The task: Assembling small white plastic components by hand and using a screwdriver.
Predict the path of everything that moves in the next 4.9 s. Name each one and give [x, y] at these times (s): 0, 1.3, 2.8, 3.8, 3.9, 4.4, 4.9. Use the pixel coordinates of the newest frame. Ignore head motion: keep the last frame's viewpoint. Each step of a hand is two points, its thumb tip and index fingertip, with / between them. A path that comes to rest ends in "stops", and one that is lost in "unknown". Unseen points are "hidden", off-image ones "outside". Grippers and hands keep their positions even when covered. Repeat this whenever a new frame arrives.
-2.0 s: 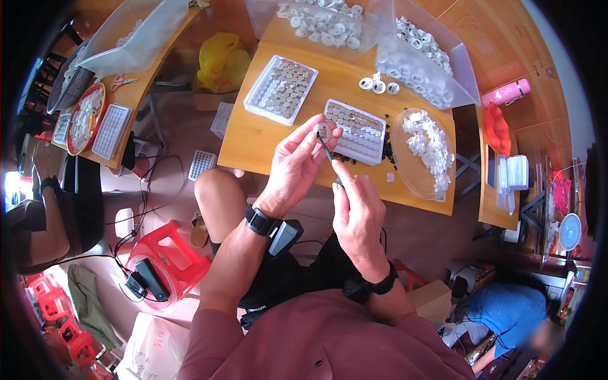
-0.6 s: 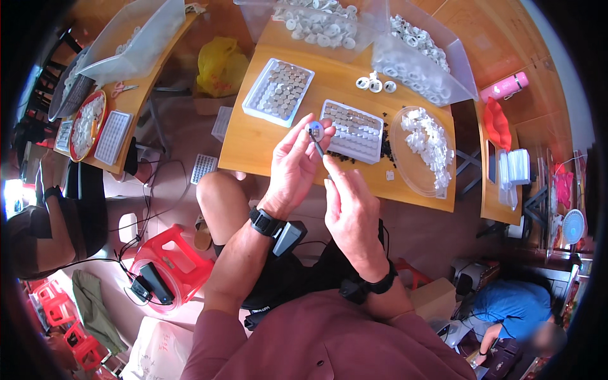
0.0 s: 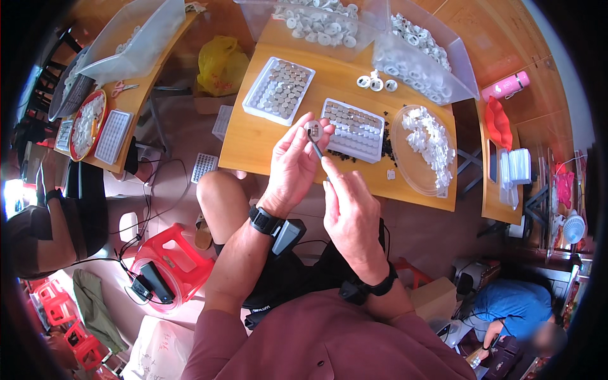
black-handled screwdriver: [324, 161] [323, 159] [339, 80] stops
round white plastic light housing: [313, 130] [313, 130] [318, 139] [321, 142] [325, 142] [332, 147] [335, 151]
small white plastic battery cover: [391, 175] [391, 175] [391, 175] [388, 177] [389, 178] [378, 166] [339, 152]
left hand: [301, 129]/[312, 114] [299, 129]/[311, 115] [305, 134]/[323, 120] [307, 140]/[319, 124] [310, 142]/[324, 125] [317, 146]/[333, 131] [322, 152]/[335, 136]
right hand: [332, 184]/[328, 159] [330, 184]/[327, 155] [351, 110]/[351, 105] [393, 183]/[397, 174] [392, 182]/[398, 176] [383, 167]/[385, 164] [346, 154]/[346, 149]

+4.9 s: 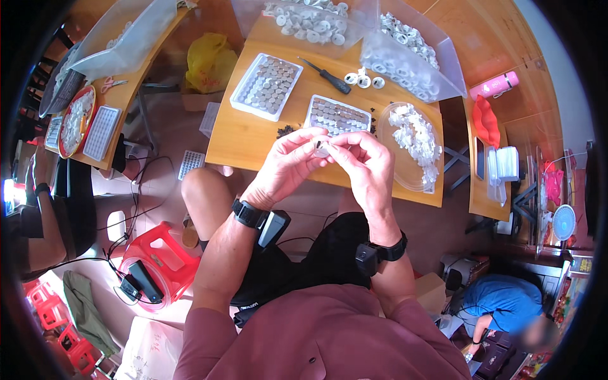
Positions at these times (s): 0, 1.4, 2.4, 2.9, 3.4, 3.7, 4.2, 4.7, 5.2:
round white plastic light housing: [351, 79] [351, 79] [351, 79] [351, 79] [351, 79] [351, 79] [351, 79] [358, 78] [321, 129]
left hand: [309, 147]/[322, 131] [320, 150]/[327, 136] [317, 148]/[316, 138] [313, 151]/[310, 143] [318, 148]/[318, 141] [312, 144]/[309, 128] [297, 128]/[298, 120] [299, 130]/[302, 125] [302, 135]/[314, 118]
right hand: [333, 149]/[333, 144] [332, 149]/[331, 145] [330, 151]/[336, 145] [328, 157]/[329, 150] [331, 150]/[333, 147] [335, 142]/[336, 141] [372, 71]/[371, 66] [360, 79]/[361, 75] [334, 126]/[331, 121]

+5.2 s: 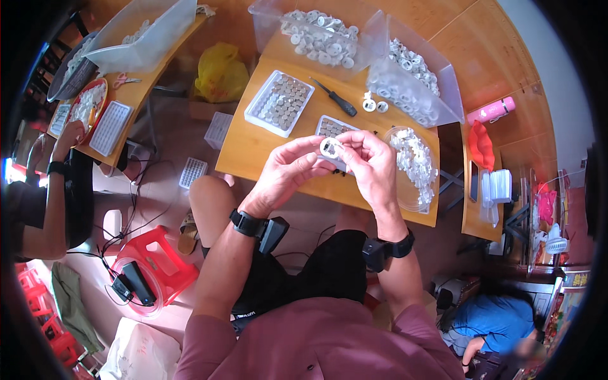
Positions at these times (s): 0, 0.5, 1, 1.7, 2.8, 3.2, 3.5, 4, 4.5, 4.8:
round white plastic light housing: [331, 148] [327, 155] [322, 153] [328, 170] [314, 141] [313, 141] [322, 152] [324, 155] [326, 163] [323, 160]
silver button cell battery: hidden hidden hidden hidden hidden [345, 145] [332, 150] [328, 153] hidden hidden
left hand: [312, 153]/[323, 137] [322, 160]/[323, 148] [317, 155]/[315, 149] [320, 168]/[318, 166] [300, 142]/[311, 129] [300, 141]/[313, 133] [309, 149]/[322, 142] [316, 154]/[326, 147] [319, 162]/[326, 157] [312, 156]/[324, 150]
right hand: [342, 146]/[339, 141] [334, 156]/[339, 152] [325, 156]/[334, 153] [332, 170]/[333, 169] [350, 145]/[350, 144] [348, 149]/[349, 146] [339, 154]/[341, 150] [336, 161]/[335, 158] [334, 165]/[335, 162] [344, 166]/[346, 161]

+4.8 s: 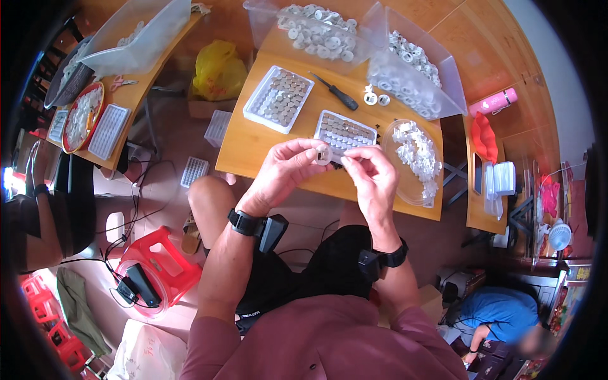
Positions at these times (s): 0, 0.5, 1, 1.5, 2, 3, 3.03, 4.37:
round white plastic light housing: [323, 156] [319, 151] [317, 151] [310, 143] [315, 145] [318, 148] stops
silver button cell battery: hidden hidden hidden hidden [346, 138] [322, 145] [322, 145] hidden
left hand: [312, 151]/[324, 145] [307, 148]/[320, 141] [304, 147]/[317, 141] [297, 139]/[310, 132] [303, 143]/[315, 137] [305, 143]/[318, 137] [305, 142]/[318, 137] [311, 147]/[321, 139]
right hand: [345, 160]/[347, 156] [326, 177]/[330, 150] [333, 169]/[337, 147] [358, 157]/[348, 136] [350, 140]/[350, 138] [332, 150]/[331, 146] [332, 150]/[331, 146] [331, 151]/[330, 150]

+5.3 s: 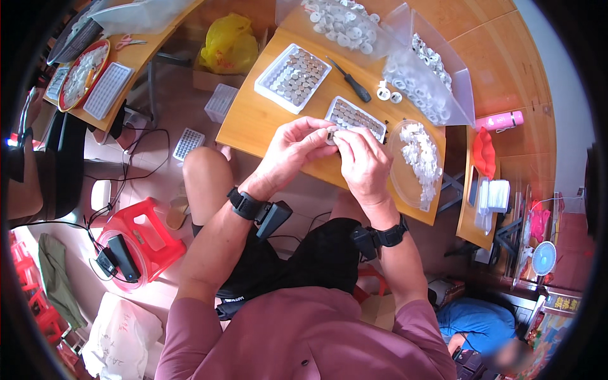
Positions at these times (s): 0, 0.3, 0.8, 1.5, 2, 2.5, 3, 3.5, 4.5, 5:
round white plastic light housing: [333, 137] [332, 136] [334, 135] [329, 141] [327, 136] [330, 136] [322, 138] [317, 137] [325, 145] [324, 134]
left hand: [324, 131]/[334, 125] [325, 132]/[335, 126] [330, 134]/[336, 126] [326, 144]/[332, 132] [323, 140]/[333, 124] [325, 140]/[333, 123] [313, 138]/[324, 132] [304, 138]/[319, 131] [314, 139]/[325, 132] [311, 129]/[323, 120]
right hand: [343, 137]/[344, 134] [341, 135]/[345, 133] [343, 134]/[343, 131] [340, 145]/[339, 140] [337, 137]/[338, 134] [338, 143]/[340, 138] [330, 148]/[334, 142] [325, 147]/[329, 141] [363, 146]/[365, 144] [409, 161]/[413, 155]

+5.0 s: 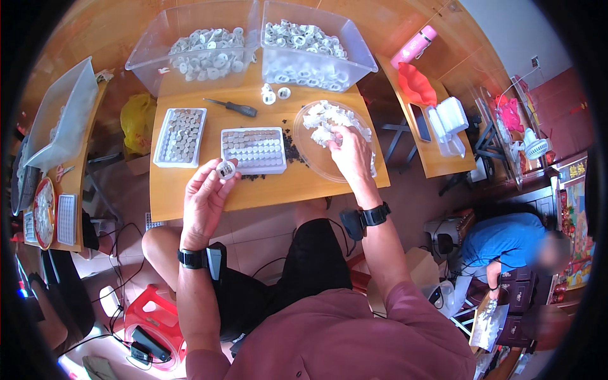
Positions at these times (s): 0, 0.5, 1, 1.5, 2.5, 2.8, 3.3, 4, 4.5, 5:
small white plastic battery cover: hidden [339, 140] [244, 171] [233, 171] [236, 170] [237, 169] [233, 172] [236, 169] hidden hidden
left hand: [213, 173]/[220, 159] [214, 170]/[224, 156] [216, 169]/[230, 160] [220, 170]/[232, 159] [233, 173]/[234, 166] [232, 174]/[235, 161] [227, 171]/[233, 163] [232, 174]/[237, 158] [233, 177]/[231, 165] [231, 176]/[228, 168]
right hand: [332, 141]/[334, 133] [342, 143]/[343, 140] [255, 163]/[250, 161] [239, 167]/[237, 163] [242, 170]/[243, 166] [239, 165]/[245, 163] [241, 170]/[242, 165] [241, 167]/[244, 164] [245, 176]/[243, 172] [245, 176]/[242, 169]

